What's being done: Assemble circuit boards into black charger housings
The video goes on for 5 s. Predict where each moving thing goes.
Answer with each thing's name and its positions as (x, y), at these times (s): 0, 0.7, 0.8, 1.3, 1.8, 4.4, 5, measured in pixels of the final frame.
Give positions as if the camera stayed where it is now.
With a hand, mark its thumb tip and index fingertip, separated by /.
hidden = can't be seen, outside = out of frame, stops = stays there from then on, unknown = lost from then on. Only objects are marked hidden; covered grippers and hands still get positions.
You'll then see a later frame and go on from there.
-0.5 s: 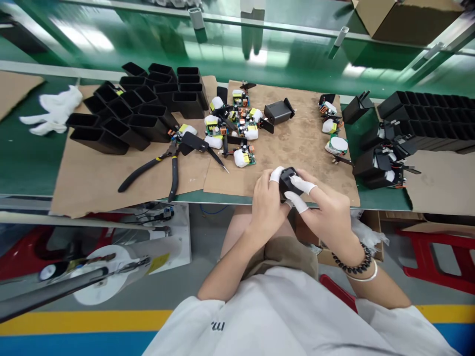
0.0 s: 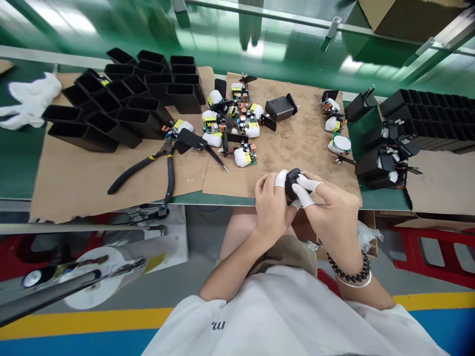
black charger housing: (293, 186) (304, 177) (304, 181) (320, 205) (330, 232) (310, 38) (310, 38)
circuit board with plug cap: (295, 180) (306, 174) (304, 177) (327, 196) (322, 226) hidden hidden
black charger housing: (82, 136) (82, 136) (82, 136) (82, 136) (82, 136) (263, 178) (282, 179)
circuit board with plug cap: (340, 145) (340, 145) (340, 145) (340, 145) (340, 145) (340, 145) (334, 127)
left hand: (292, 194)/(288, 172) (260, 193)/(257, 175) (276, 194)/(270, 171) (329, 227)/(307, 183) (326, 266)/(309, 206) (267, 174)/(260, 156) (286, 179)/(284, 161)
right hand: (298, 186)/(292, 181) (303, 188)/(304, 178) (298, 189)/(296, 181) (328, 194)/(334, 165) (338, 178)/(318, 182) (359, 143)/(354, 135) (335, 134)/(338, 123)

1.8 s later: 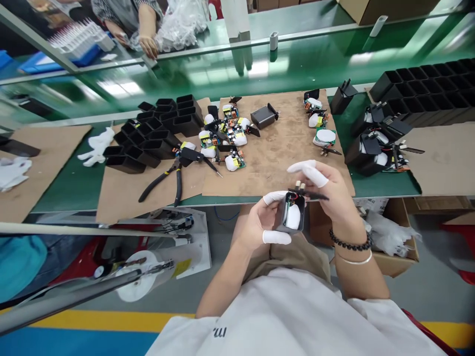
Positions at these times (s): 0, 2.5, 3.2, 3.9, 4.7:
black charger housing: (292, 215) (256, 63) stops
black charger housing: (124, 164) (244, 177) (266, 177) (278, 179) (279, 200)
circuit board with plug cap: (324, 138) (324, 138) (308, 124) (297, 138) (294, 216)
left hand: (293, 247)/(287, 197) (249, 174)/(241, 159) (272, 178)/(266, 161) (280, 198)/(271, 156) (293, 214)/(286, 181)
right hand: (298, 167)/(290, 174) (341, 133)/(337, 127) (313, 130)/(314, 119) (305, 145)/(299, 136) (291, 223)/(296, 177)

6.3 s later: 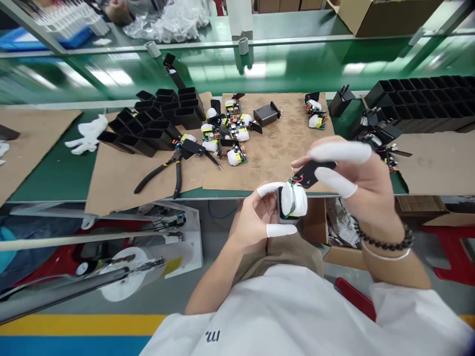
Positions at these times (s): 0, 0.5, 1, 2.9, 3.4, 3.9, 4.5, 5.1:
black charger housing: (284, 205) (282, 208) (280, 213) (283, 222) (282, 223) (281, 217) (279, 199) (281, 177)
circuit board with plug cap: (294, 201) (295, 204) (303, 212) hidden hidden (298, 221) (286, 197) (289, 172)
left hand: (299, 237)/(284, 188) (303, 245)/(289, 186) (304, 244)/(294, 192) (296, 244)/(292, 196) (294, 241)/(293, 197) (299, 241)/(294, 195) (297, 225)/(287, 185) (291, 193)/(282, 166)
right hand: (315, 174)/(304, 160) (290, 232)/(307, 186) (303, 245)/(331, 195) unknown

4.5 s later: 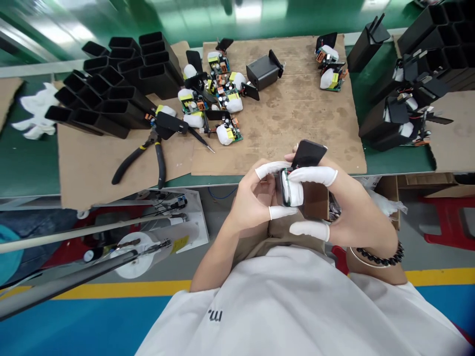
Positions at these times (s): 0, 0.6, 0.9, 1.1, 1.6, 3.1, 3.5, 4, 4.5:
black charger housing: (284, 188) (286, 163) (290, 161) (291, 159) (294, 158) (294, 157) (292, 160) (290, 164) (303, 156)
circuit board with plug cap: (294, 188) (296, 152) (297, 148) (297, 147) (294, 147) hidden hidden hidden hidden
left hand: (307, 220)/(294, 170) (297, 176)/(287, 144) (293, 168)/(288, 139) (291, 166)/(286, 138) (286, 165)/(287, 140) (288, 147)/(294, 138) (291, 146)/(296, 136) (285, 149)/(294, 146) (255, 153)/(252, 139)
right hand: (290, 223)/(287, 178) (312, 171)/(299, 173) (305, 148)/(304, 140) (298, 144)/(296, 134) (292, 154)/(287, 150) (288, 165)/(301, 139) (287, 166)/(298, 143) (288, 167)/(292, 148) (299, 159)/(298, 149)

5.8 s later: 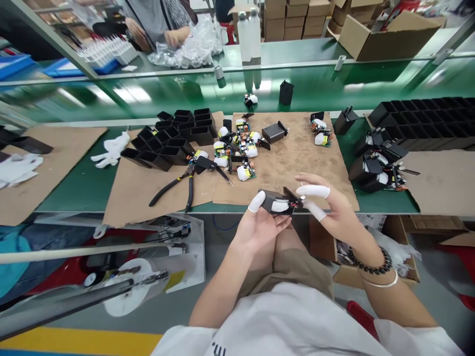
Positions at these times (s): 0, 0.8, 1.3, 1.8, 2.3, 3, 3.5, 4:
black charger housing: (275, 203) hidden hidden (263, 99) stops
circuit board with plug cap: (283, 205) hidden hidden (271, 103) stops
black charger housing: (154, 160) (154, 160) (154, 160) (139, 166) (262, 184) (281, 193) (296, 219) (299, 224)
circuit board with plug cap: (250, 101) (250, 101) (231, 90) (295, 170) (293, 170) (304, 183) (316, 225) (321, 232)
left hand: (264, 189)/(278, 197) (210, 190)/(220, 184) (206, 186)/(213, 185) (161, 165)/(159, 166) (268, 186)/(267, 182) (295, 209)/(281, 178) (312, 233)/(307, 195) (316, 239)/(314, 200)
right hand: (307, 205)/(296, 194) (263, 86)/(269, 78) (211, 89)/(212, 84) (312, 177)/(299, 175) (299, 173)/(296, 168) (305, 200)/(307, 173) (313, 240)/(323, 201) (321, 242)/(328, 209)

